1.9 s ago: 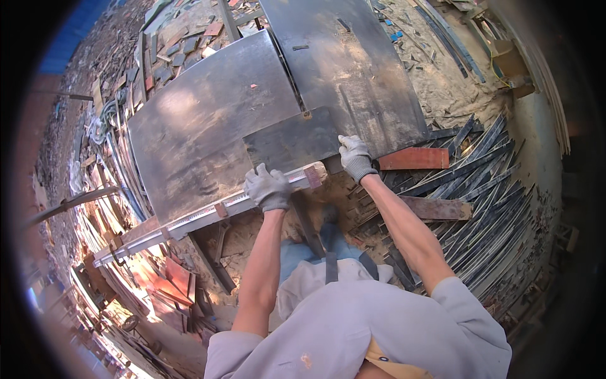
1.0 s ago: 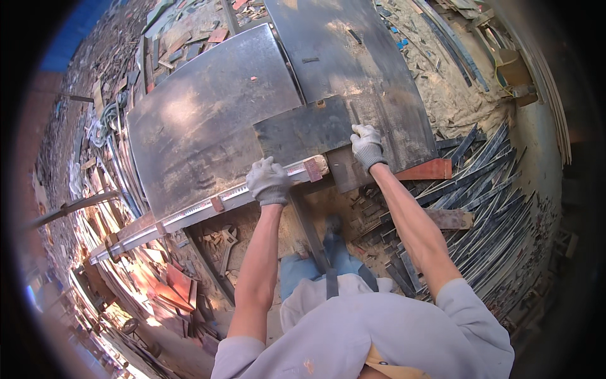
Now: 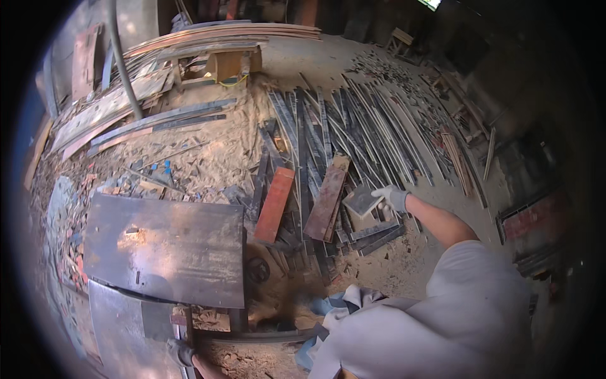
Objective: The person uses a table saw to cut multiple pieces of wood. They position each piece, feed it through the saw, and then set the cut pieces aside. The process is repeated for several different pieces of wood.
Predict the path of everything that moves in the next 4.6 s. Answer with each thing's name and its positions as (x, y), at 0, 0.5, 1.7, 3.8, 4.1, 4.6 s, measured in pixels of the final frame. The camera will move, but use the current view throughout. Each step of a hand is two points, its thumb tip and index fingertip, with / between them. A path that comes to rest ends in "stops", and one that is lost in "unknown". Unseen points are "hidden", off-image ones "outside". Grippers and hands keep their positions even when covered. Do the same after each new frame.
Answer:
dark plywood board: (157, 320) (234, 333) (235, 324) (278, 321) (284, 337) (289, 324)
sliding metal saw table with fence: (133, 336) (200, 372) outside (217, 343) (243, 376) (243, 376)
left hand: (169, 331)/(176, 334) (253, 356)/(248, 353) (252, 346)/(251, 346) (288, 329)/(283, 329) (288, 335)/(288, 332) (308, 335)/(293, 342)
right hand: (379, 189)/(378, 195) (284, 268)/(282, 263) (260, 303)/(243, 299) (296, 317)/(296, 311) (313, 338)/(303, 333) (300, 317)/(289, 309)

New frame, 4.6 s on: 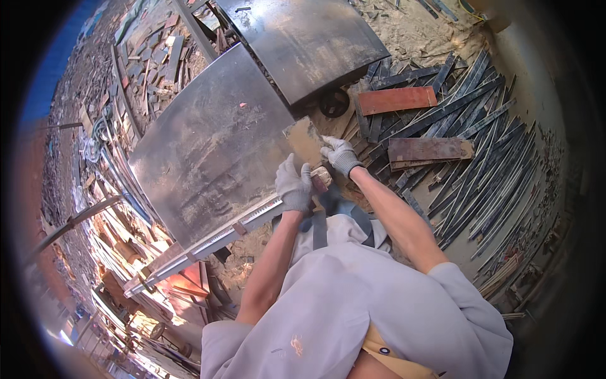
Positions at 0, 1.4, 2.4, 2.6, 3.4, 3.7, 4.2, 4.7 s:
red-orange plywood board: (398, 99) (398, 99) (412, 94) (433, 90) (265, 169) (263, 177) (245, 143) (202, 69)
sliding metal saw table with fence: (216, 152) (216, 152) (216, 152) (216, 152) (216, 152) (204, 158) (194, 126) (164, 71)
left hand: (307, 164)/(290, 154) (356, 121)/(351, 102) (356, 60)/(364, 46) (397, 67)/(384, 41) (258, 197)/(261, 197) (264, 202)/(255, 196) (246, 168)/(242, 165) (195, 89)/(197, 93)
right hand: (320, 149)/(322, 135) (414, 180)/(410, 182) (404, 107)/(403, 109) (431, 139)/(431, 138) (336, 129)/(335, 116) (337, 142)/(338, 126) (331, 107)/(332, 95) (290, 41)/(284, 28)

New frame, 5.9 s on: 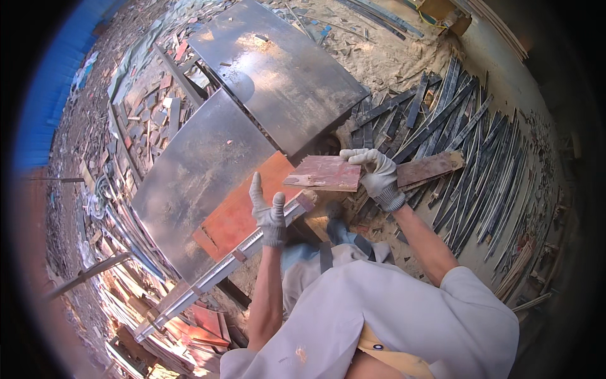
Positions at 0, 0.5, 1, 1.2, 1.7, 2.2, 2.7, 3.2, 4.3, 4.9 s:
red-orange plywood board: (242, 208) (242, 208) (285, 233) (279, 239) (294, 238) (292, 236) (276, 221) (230, 167) (208, 133) (267, 205)
sliding metal saw table with fence: (202, 183) (202, 183) (202, 183) (202, 183) (202, 183) (202, 183) (217, 213) (179, 158) (172, 116) (203, 199)
small red plywood piece: (323, 173) (319, 207) (500, 202) hidden hidden hidden hidden hidden hidden hidden
left hand: (278, 192)/(261, 178) (281, 187)/(295, 191) (235, 253)/(219, 259) (231, 282)/(220, 289) (255, 274)/(249, 274) (258, 273)/(243, 272) (246, 262)/(234, 259) (200, 213)/(194, 212) (183, 172)/(177, 171) (243, 245)/(236, 243)
right hand: (349, 169)/(351, 158) (333, 209)/(330, 202) (465, 199)/(459, 202) (465, 195)/(461, 196) (342, 208)/(340, 195) (344, 206)/(340, 191) (333, 195)/(334, 181) (295, 138)/(290, 134) (483, 126)/(477, 127) (324, 180)/(325, 169)

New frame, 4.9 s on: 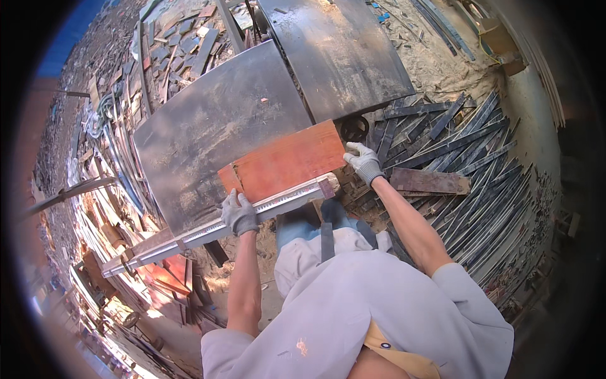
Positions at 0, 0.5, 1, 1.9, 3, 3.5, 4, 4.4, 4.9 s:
red-orange plywood board: (282, 162) (293, 169) (267, 103) (237, 44) (286, 167) (298, 160) (280, 111) (255, 54) (248, 46)
sliding metal saw table with fence: (220, 133) (225, 140) (203, 88) (193, 35) (223, 136) (222, 136) (209, 97) (196, 53) (198, 38)
left hand: (240, 196)/(232, 192) (247, 205)/(243, 200) (216, 141)/(215, 139) (195, 74)/(196, 74) (244, 200)/(233, 194) (274, 194)/(267, 186) (251, 143)/(245, 137) (225, 81)/(222, 79) (224, 67)/(221, 67)
right hand: (346, 155)/(350, 145) (357, 165)/(357, 157) (335, 100)/(330, 92) (315, 64)/(319, 65) (337, 166)/(335, 147) (350, 161)/(349, 145) (339, 113)/(331, 103) (309, 55)/(305, 46) (414, 121)/(411, 125)

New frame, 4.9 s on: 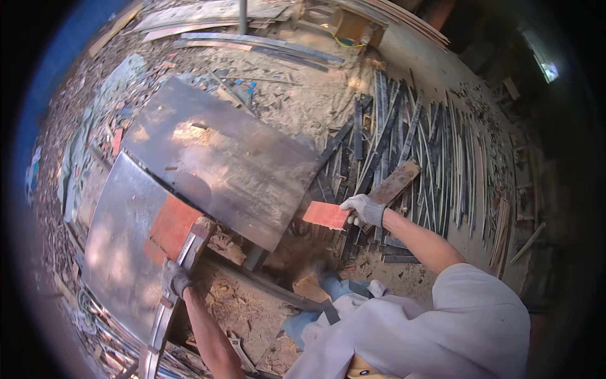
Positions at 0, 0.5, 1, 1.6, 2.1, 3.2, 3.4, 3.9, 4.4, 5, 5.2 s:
red-orange plywood board: (171, 229) (243, 274) (290, 292) (271, 280) (203, 240) (238, 276) (264, 287) (292, 280) (262, 264) (191, 214) (168, 213)
sliding metal saw table with fence: (128, 246) (184, 289) (214, 313) (199, 301) (152, 267) (180, 294) (198, 307) (215, 314) (191, 299) (139, 257) (129, 248)
left hand: (168, 264)/(165, 261) (252, 312)/(244, 306) (295, 320)/(290, 321) (277, 312)/(271, 310) (204, 275)/(202, 272) (249, 302)/(247, 298) (274, 312)/(271, 310) (304, 306)/(298, 304) (271, 291)/(268, 290) (190, 242)/(193, 244) (173, 230)/(176, 233)
right hand: (347, 200)/(346, 205) (338, 221)/(335, 214) (325, 272)/(323, 267) (306, 259)/(310, 257) (239, 218)/(243, 219) (426, 173)/(422, 171) (309, 254)/(305, 241) (320, 269)/(312, 258) (295, 254)/(283, 244) (222, 201)/(212, 197) (207, 199)/(208, 188)

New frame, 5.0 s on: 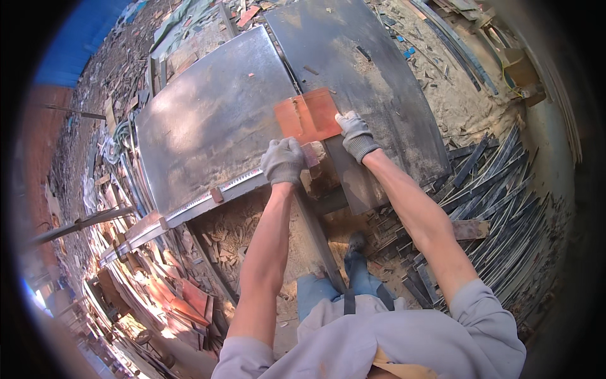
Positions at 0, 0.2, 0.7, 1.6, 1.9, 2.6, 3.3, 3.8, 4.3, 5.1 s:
red-orange plywood board: (308, 117) (287, 100) (316, 140) (395, 259) (446, 290) hidden hidden hidden hidden hidden
stacked maroon and tan boards: (468, 229) (468, 229) (468, 229) (468, 229) (468, 229) (468, 229) (453, 223) (464, 215) (479, 286) (439, 328)
sliding metal saw table with fence: (216, 121) (212, 107) (246, 111) (265, 227) stops
small red plywood piece: hidden (319, 99) (483, 266) hidden hidden hidden hidden hidden hidden hidden
left hand: (292, 141)/(291, 145) (282, 119)/(280, 124) (318, 160)/(313, 155) (364, 292)/(354, 281) (357, 301)/(352, 294) (376, 285)/(367, 276) (380, 251)/(369, 248) (380, 264)/(367, 259) (447, 282)/(434, 267) (425, 378)/(424, 360)
right hand: (344, 126)/(337, 116) (333, 115)/(339, 105) (493, 278)/(489, 279) (399, 273)/(404, 268) (462, 298)/(465, 291) (434, 284)/(430, 287) (432, 225)/(426, 237) (446, 210)/(442, 216) (476, 297)/(470, 297) outside/(447, 369)

